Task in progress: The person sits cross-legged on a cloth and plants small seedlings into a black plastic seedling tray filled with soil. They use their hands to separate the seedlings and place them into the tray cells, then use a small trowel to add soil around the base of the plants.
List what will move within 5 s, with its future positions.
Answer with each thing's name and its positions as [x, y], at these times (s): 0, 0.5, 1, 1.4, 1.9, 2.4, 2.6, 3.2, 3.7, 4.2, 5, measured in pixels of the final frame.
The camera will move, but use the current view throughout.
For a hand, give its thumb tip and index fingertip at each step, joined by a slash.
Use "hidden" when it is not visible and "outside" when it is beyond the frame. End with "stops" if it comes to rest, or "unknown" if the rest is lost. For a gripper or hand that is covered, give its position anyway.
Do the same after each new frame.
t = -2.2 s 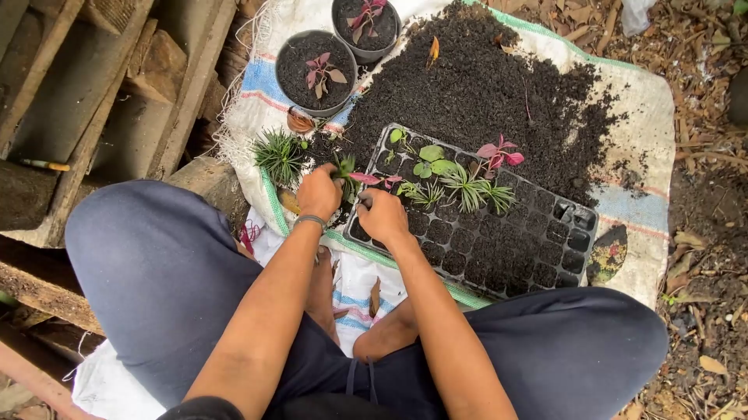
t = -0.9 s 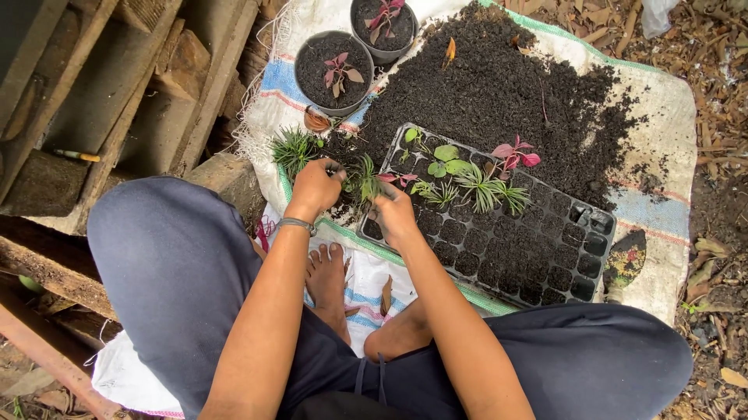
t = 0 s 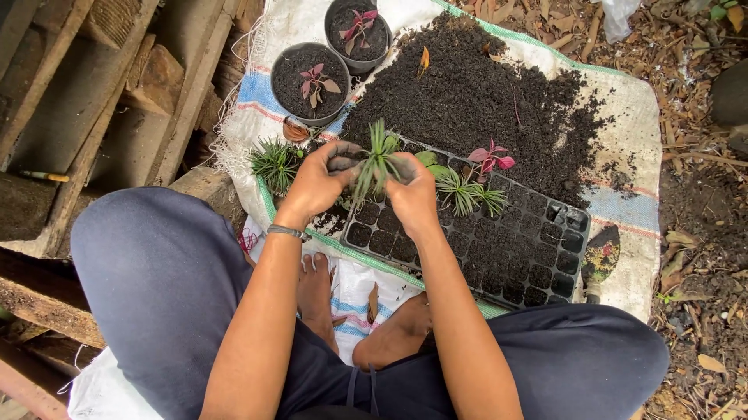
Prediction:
spiky green seedling: [378, 157] [379, 161] [393, 160] [442, 165] [521, 197] [467, 203] [476, 211] [445, 209] [436, 209] [438, 210] [472, 201]
left hand: [357, 173]/[356, 146] [362, 173]/[351, 154] [364, 175]/[363, 164] [361, 171]/[358, 163] [409, 256]/[408, 254] [400, 246]/[406, 236] [409, 246]/[420, 224] [416, 253]/[427, 228] [421, 256]/[430, 229] [423, 252]/[430, 223] [422, 254]/[425, 233]
right hand: [373, 173]/[382, 157] [376, 172]/[385, 165] [387, 169]/[390, 166] [436, 176]/[448, 174] [514, 201]/[531, 198] [461, 219]/[469, 219] [474, 229]/[481, 228] [449, 224]/[454, 223] [442, 222]/[449, 221] [444, 222]/[448, 221] [469, 216]/[478, 216]

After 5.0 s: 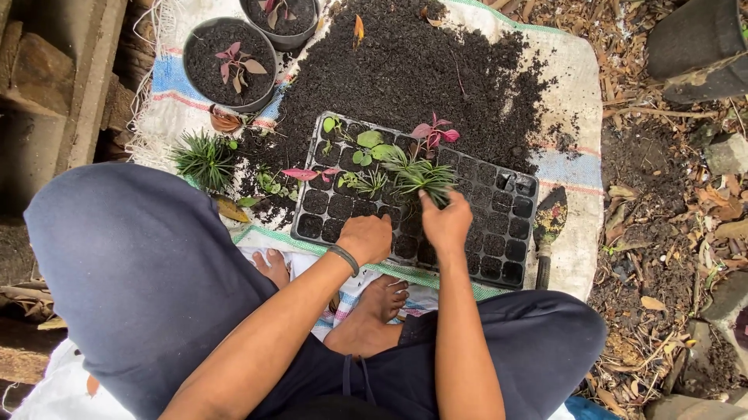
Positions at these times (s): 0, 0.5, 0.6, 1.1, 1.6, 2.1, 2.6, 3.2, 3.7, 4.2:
spiky green seedling: [424, 180] [456, 184] [451, 185] [435, 186] [431, 184] [408, 181] [390, 193] stops
left hand: [381, 237]/[383, 215] [382, 230]/[386, 201] [383, 230]/[386, 201] [388, 228]/[388, 200] [386, 221]/[387, 196] [372, 232]/[370, 208] [376, 234]/[378, 206] stops
right hand: [422, 195]/[431, 194] [453, 195]/[462, 188] [446, 196]/[455, 189] [436, 199]/[442, 192] [430, 197]/[437, 190] [408, 195]/[414, 191] [400, 204]/[404, 202] [402, 205]/[403, 205] [398, 204]/[409, 206] [398, 206]/[409, 206]

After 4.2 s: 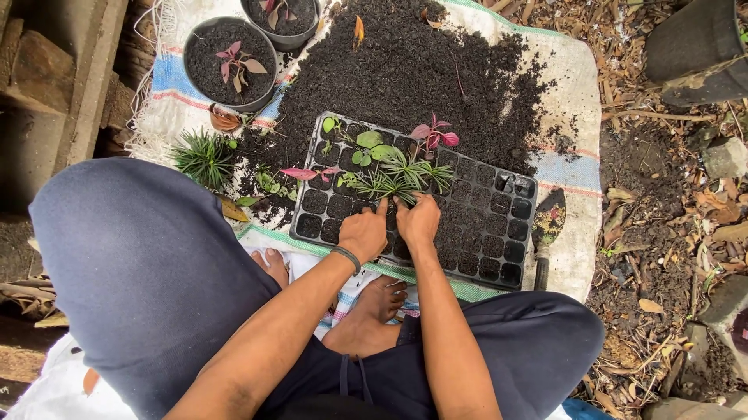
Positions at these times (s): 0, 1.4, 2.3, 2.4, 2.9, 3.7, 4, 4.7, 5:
right hand: [397, 200]/[409, 201] [400, 206]/[410, 205] [395, 205]/[413, 203] [401, 201]/[410, 200] [403, 203]/[408, 203] [403, 209]/[405, 205] [403, 219]/[414, 206] [399, 211]/[404, 205] [396, 209]/[402, 209]

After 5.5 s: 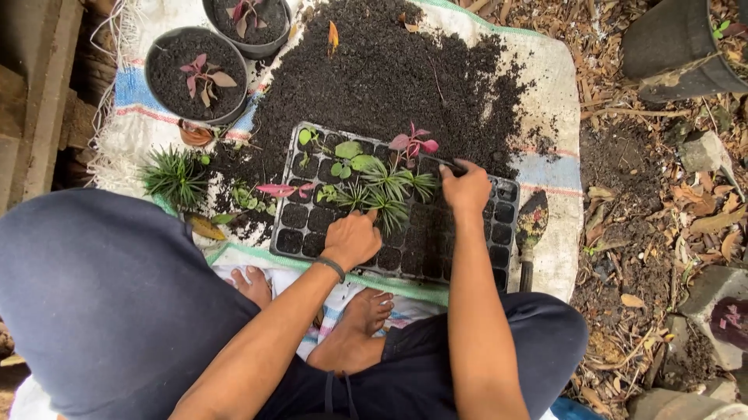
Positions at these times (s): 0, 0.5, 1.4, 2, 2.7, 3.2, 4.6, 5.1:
left hand: [370, 229]/[374, 214] [374, 225]/[373, 202] [358, 231]/[356, 216] [362, 240]/[367, 210] [362, 235]/[370, 213] [361, 240]/[359, 210] [363, 239]/[366, 211] [366, 243]/[370, 213]
right hand: [444, 171]/[455, 166] [425, 142]/[428, 140] [389, 219]/[393, 211] [392, 231]/[402, 224] [386, 219]/[392, 222] [379, 216]/[390, 221] [381, 222]/[402, 215] [404, 244]/[413, 231]

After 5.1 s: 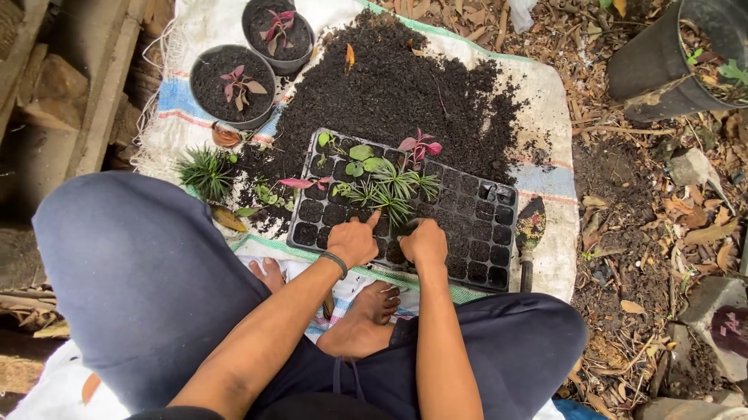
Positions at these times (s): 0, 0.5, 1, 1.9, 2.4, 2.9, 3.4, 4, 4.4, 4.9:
small round-leaved green seedling: [265, 194] [265, 194] [255, 183] [249, 177] [419, 183] [436, 194] [432, 193] stops
left hand: [368, 238]/[373, 212] [322, 208]/[314, 204] [229, 167]/[229, 176] [238, 122]/[241, 119] [377, 197]/[385, 188] [412, 238]/[408, 213] [416, 229]/[397, 202] [415, 231]/[398, 203] [419, 235]/[397, 209] [411, 235]/[398, 208]
right hand: [403, 239]/[412, 229] [351, 190]/[354, 177] [274, 201]/[267, 191] [256, 188]/[259, 181] [419, 197]/[423, 189] [432, 204]/[435, 200] [432, 202]/[431, 195] [428, 203]/[426, 197] [429, 203]/[426, 198] [428, 203]/[427, 203]

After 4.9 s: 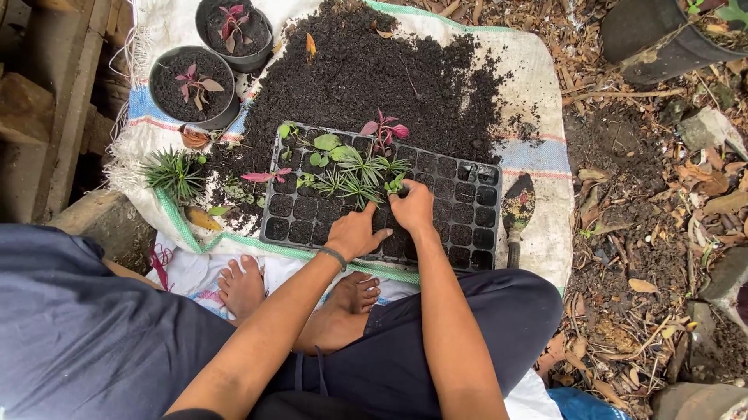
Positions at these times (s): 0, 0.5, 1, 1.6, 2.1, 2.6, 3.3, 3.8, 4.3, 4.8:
small round-leaved green seedling: [395, 184] [382, 189] [380, 191] [379, 199] [378, 199] [379, 201] [382, 196] [377, 196] [386, 195] [386, 195]
right hand: [398, 194]/[398, 194] [386, 202]/[389, 192] [385, 205]/[385, 194] [385, 210]/[385, 198] [388, 210]/[385, 194] [389, 209]/[382, 193] [392, 210]/[392, 193] [386, 209]/[384, 189] [391, 208]/[391, 186] [389, 211]/[391, 191]

